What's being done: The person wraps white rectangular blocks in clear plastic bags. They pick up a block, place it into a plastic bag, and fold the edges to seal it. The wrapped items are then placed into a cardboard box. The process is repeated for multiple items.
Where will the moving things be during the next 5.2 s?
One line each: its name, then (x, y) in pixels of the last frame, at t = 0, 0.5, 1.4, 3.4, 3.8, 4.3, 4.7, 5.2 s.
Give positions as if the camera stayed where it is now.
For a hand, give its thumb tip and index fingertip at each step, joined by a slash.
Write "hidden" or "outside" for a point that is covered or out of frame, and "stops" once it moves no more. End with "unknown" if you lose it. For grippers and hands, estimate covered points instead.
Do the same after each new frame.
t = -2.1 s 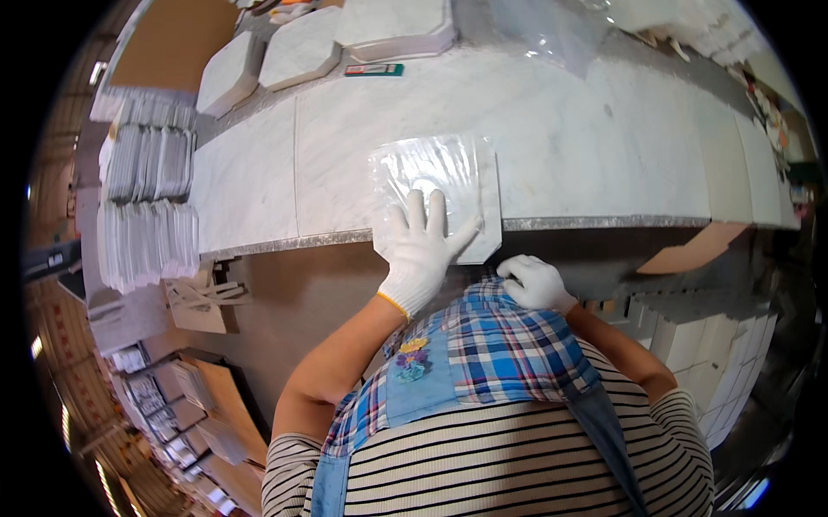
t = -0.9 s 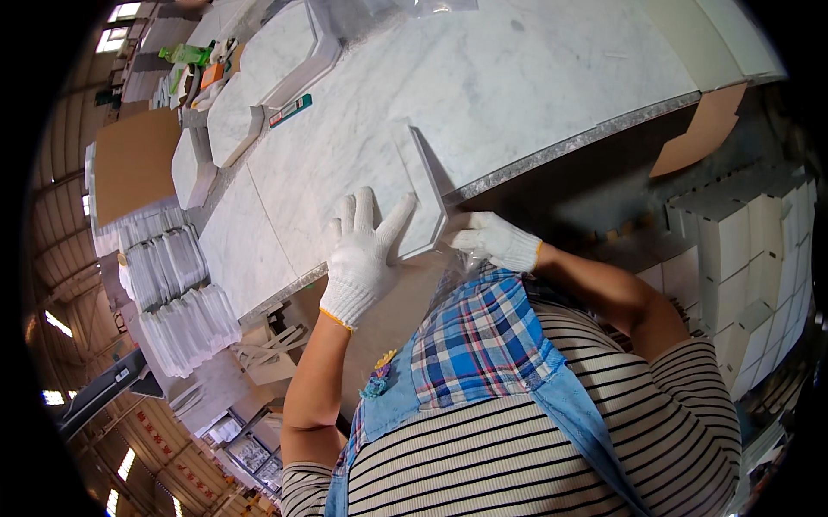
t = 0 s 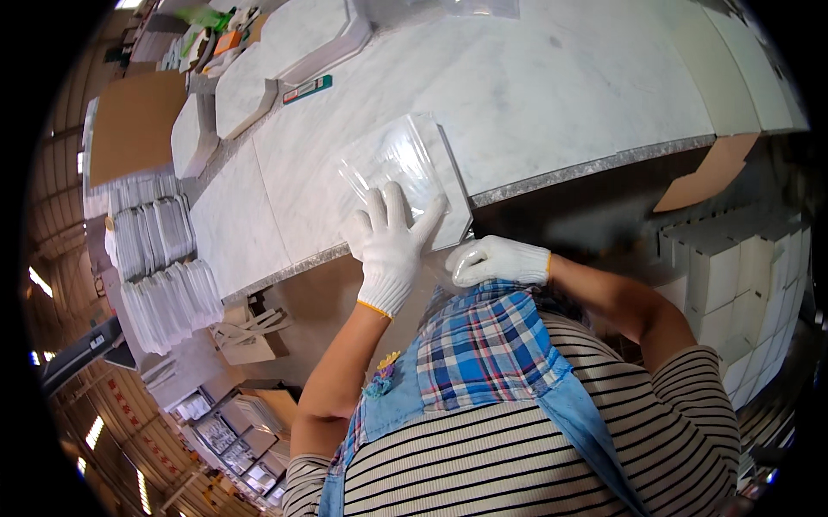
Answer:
white marble block wrapped in clear plastic: (404, 187) (401, 185) (392, 198) (603, 207) (736, 243) (740, 206) (731, 152) (740, 137)
left hand: (419, 233)/(437, 199) (418, 255)/(446, 204) (458, 190)/(450, 190) (605, 183)/(603, 168) (763, 166)/(755, 177) (731, 153)/(742, 124) (705, 142)/(703, 129) (702, 202)/(713, 175)
right hand: (462, 281)/(455, 279) (456, 231)/(443, 246) (411, 262)/(386, 241) (651, 209)/(630, 193) (752, 276)/(742, 253) (758, 243)/(753, 228) (764, 190)/(755, 183) (759, 143)/(750, 138)

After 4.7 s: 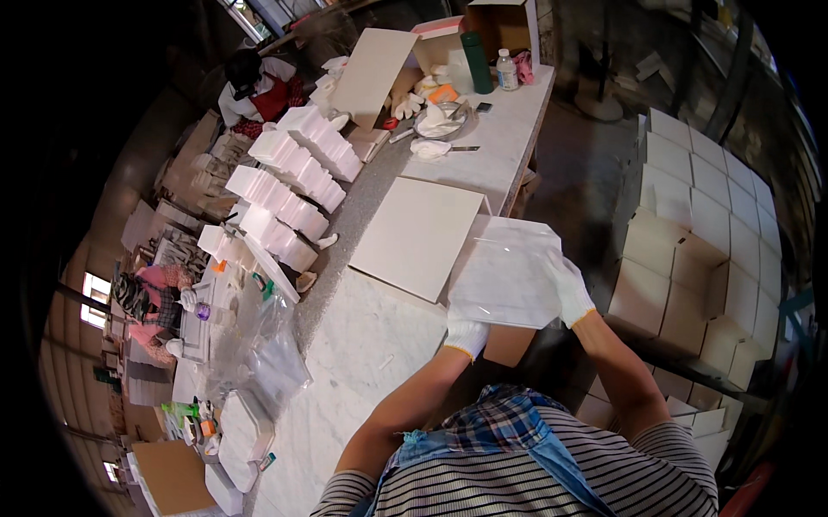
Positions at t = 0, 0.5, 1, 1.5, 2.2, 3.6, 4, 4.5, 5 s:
white marble block wrapped in clear plastic: (505, 271) (485, 268) (475, 270) (469, 264) hidden hidden hidden hidden hidden
clear plastic bag: hidden hidden hidden hidden hidden (252, 399) (278, 461) outside outside
left hand: (486, 293)/(482, 280) (511, 347)/(501, 319) (515, 347)/(511, 334) (515, 351)/(512, 344) (478, 385)/(477, 378) (286, 464)/(297, 450) (281, 470)/(287, 462) outside outside
right hand: (548, 254)/(542, 257) (497, 248)/(499, 245) (482, 241)/(476, 260) (471, 262)/(469, 268) (510, 231)/(509, 214) (263, 415)/(250, 410) (306, 466)/(289, 469) (320, 498)/(311, 501) outside

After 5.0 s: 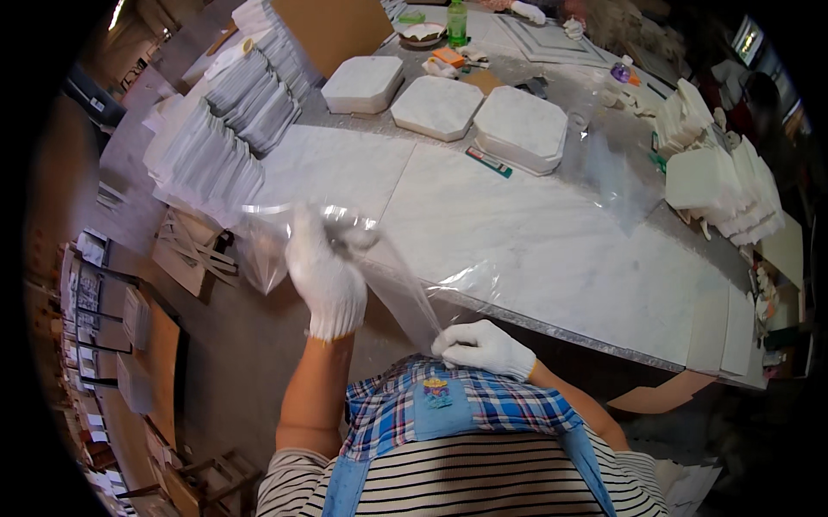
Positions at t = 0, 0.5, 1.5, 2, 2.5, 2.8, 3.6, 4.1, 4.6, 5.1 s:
clear plastic bag: (369, 265) (374, 236) (394, 245) (406, 255) (407, 264) (440, 259) (456, 252) (452, 247) stops
left hand: (298, 206)/(336, 213) (435, 181)/(445, 193) (479, 348)/(474, 343) (366, 194)/(359, 182) (397, 158)/(394, 157) (459, 149)/(461, 146) (487, 189)/(485, 170) (392, 294)/(387, 299) (425, 314)/(430, 315) (413, 305)/(411, 312)
right hand: (447, 355)/(438, 356) (443, 310)/(441, 303) (472, 295)/(486, 278) (486, 316)/(495, 305) (465, 371)/(465, 367) (472, 376)/(473, 372) (500, 353)/(502, 353) (473, 324)/(474, 314) (467, 335)/(472, 336) (464, 335)/(467, 334)

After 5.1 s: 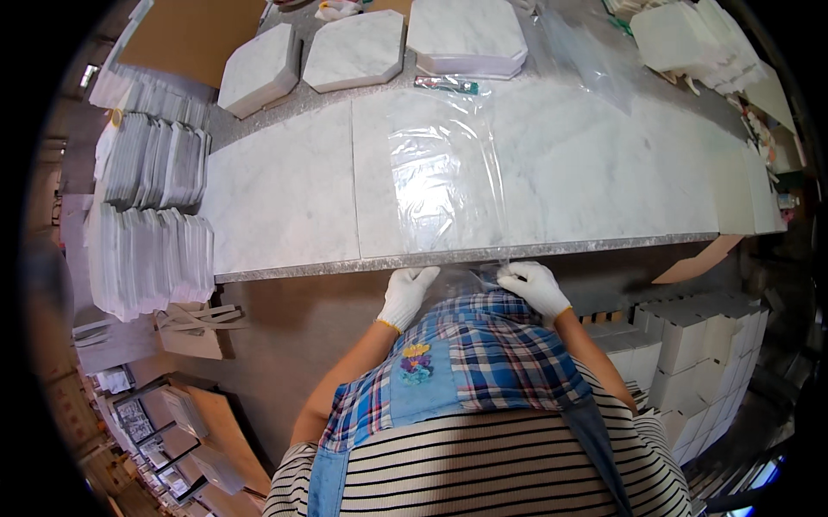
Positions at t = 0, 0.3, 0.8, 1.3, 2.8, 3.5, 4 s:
clear plastic bag: (448, 191) (445, 184) (443, 173) (447, 187) (452, 181) (456, 195) (462, 180)
left hand: (434, 270)/(434, 276) (402, 301)/(389, 303) (478, 202)/(478, 191) (465, 142)/(471, 128) (494, 137)/(487, 106) stops
right hand: (503, 281)/(503, 276) (534, 290)/(540, 286) (482, 110)/(495, 108) (475, 109)/(479, 106) (487, 236)/(483, 207) (535, 276)/(529, 267) (517, 159)/(516, 146)

